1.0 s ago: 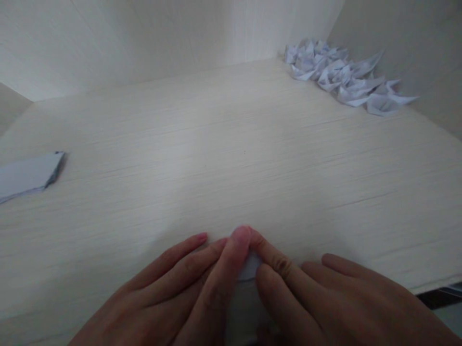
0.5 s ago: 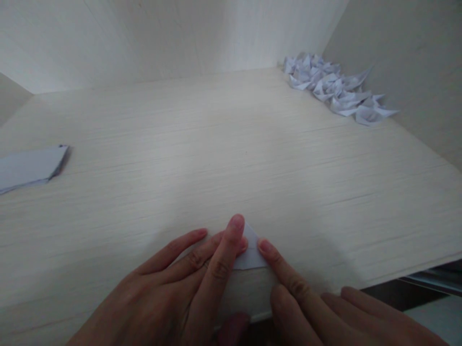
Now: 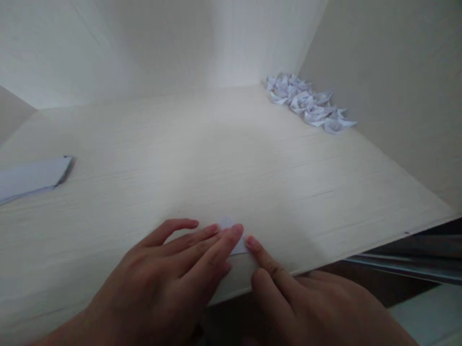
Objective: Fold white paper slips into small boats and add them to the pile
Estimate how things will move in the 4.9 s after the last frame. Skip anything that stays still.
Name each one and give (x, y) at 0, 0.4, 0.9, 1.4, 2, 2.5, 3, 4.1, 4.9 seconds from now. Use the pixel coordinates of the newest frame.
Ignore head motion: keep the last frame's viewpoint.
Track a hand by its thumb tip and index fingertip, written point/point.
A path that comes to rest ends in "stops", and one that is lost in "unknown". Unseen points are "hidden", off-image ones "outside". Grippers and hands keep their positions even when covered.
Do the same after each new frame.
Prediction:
folded white paper slip: (232, 238) (229, 234) (233, 246) (308, 230) (275, 213) (255, 189) (253, 194) (264, 210) (256, 210)
left hand: (213, 262)/(240, 238) (226, 222)/(232, 206) (238, 223)/(234, 213) (336, 268)/(283, 217) (291, 240)/(267, 214) (264, 207)/(251, 193) (266, 210)/(256, 194) (278, 232)/(264, 208) (269, 217)/(252, 214)
right hand: (252, 307)/(248, 271) (243, 312)/(249, 249) (245, 306)/(254, 263) (309, 239)/(317, 208) (278, 215)/(270, 189) (261, 197)/(258, 175) (265, 203)/(259, 197) (265, 212)/(276, 193) (261, 208)/(269, 201)

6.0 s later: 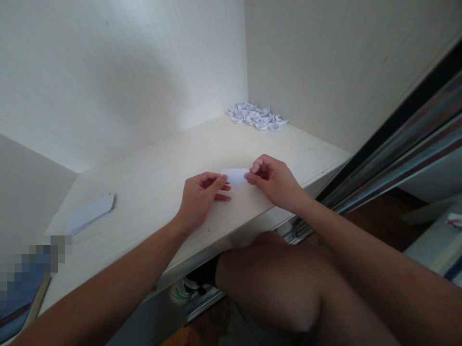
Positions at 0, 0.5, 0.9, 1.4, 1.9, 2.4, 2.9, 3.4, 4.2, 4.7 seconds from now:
left hand: (229, 175)/(228, 180) (233, 181)/(229, 178) (238, 187)/(233, 178) (237, 186)/(233, 175) (237, 186)/(236, 181) stops
right hand: (244, 175)/(253, 173) (242, 177)/(240, 178) (238, 184)/(235, 178) (236, 184)/(234, 177) (236, 185)/(237, 183) (236, 184)/(235, 187) stops

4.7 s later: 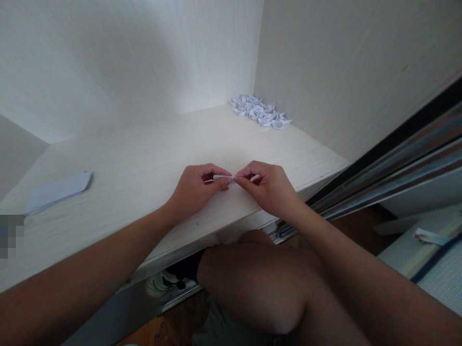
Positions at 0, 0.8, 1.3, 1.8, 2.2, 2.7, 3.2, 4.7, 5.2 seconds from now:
folded white paper slip: (230, 179) (233, 182) (234, 180) (239, 174) (238, 176) (232, 173) (229, 169) stops
left hand: (234, 179)/(233, 177) (231, 178)/(230, 181) (231, 175)/(227, 179) (234, 182)/(235, 167) (235, 178)/(238, 170) (234, 172)/(236, 170) (230, 168)/(229, 166) (231, 169)/(233, 176) (234, 170)/(237, 179)
right hand: (236, 177)/(234, 182) (239, 178)/(240, 184) (241, 177)/(245, 186) (249, 171)/(252, 180) (245, 177)/(248, 186) (237, 181)/(237, 176) (230, 176)/(227, 175) (232, 168)/(229, 173) (233, 172)/(227, 167)

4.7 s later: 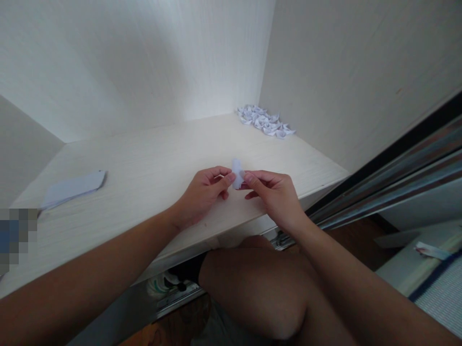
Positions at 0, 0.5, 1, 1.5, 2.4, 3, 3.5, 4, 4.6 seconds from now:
folded white paper slip: (238, 174) (237, 176) (232, 174) (232, 176) (234, 180) (238, 183) (244, 193) (245, 192) (237, 187)
left hand: (239, 175)/(239, 181) (242, 175)/(244, 183) (241, 177)/(231, 177) (240, 179)/(230, 174) (236, 187)/(242, 174) (236, 192)/(247, 174) (241, 200)/(257, 174) (242, 200)/(257, 168) (241, 198)/(246, 169)
right hand: (240, 173)/(236, 177) (241, 177)/(235, 172) (237, 181)/(232, 176) (236, 182)/(230, 178) (239, 180)/(234, 177) (238, 186)/(236, 178) (242, 194)/(236, 191) (244, 193)/(240, 191) (248, 193)/(233, 189)

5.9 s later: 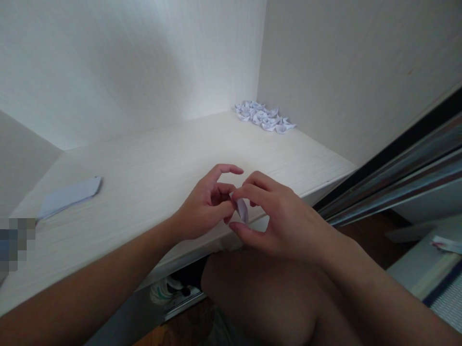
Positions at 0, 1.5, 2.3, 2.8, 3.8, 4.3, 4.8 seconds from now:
folded white paper slip: (242, 207) (243, 196) (249, 190) (249, 183) (247, 178) (240, 184) (239, 185)
left hand: (240, 208)/(242, 175) (239, 193)/(229, 189) (240, 182)/(235, 189) (235, 185)/(235, 180) (230, 182)/(232, 175) (241, 188)/(235, 176) (242, 191)/(238, 174)
right hand: (236, 221)/(230, 207) (251, 201)/(250, 199) (258, 200)/(258, 189) (254, 190)/(261, 177) (258, 181)/(265, 179) (253, 189)/(254, 192) (245, 202)/(250, 193)

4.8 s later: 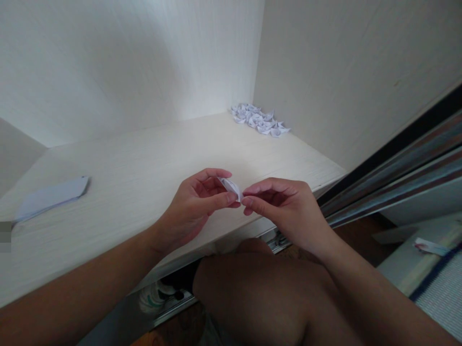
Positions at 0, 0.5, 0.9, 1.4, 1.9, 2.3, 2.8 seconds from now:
folded white paper slip: (232, 188) (231, 188) (231, 188) (233, 190) (229, 182) (237, 178) (242, 184)
left hand: (236, 194)/(232, 177) (237, 197)/(230, 176) (239, 201)/(232, 178) (240, 200)/(232, 179) (221, 172)/(228, 173) (224, 173)/(227, 174) (229, 182)/(230, 181)
right hand: (238, 207)/(244, 197) (239, 200)/(235, 195) (241, 201)/(239, 203) (245, 207)/(237, 210) (240, 193)/(236, 191) (249, 184)/(250, 185) (255, 180)/(258, 179)

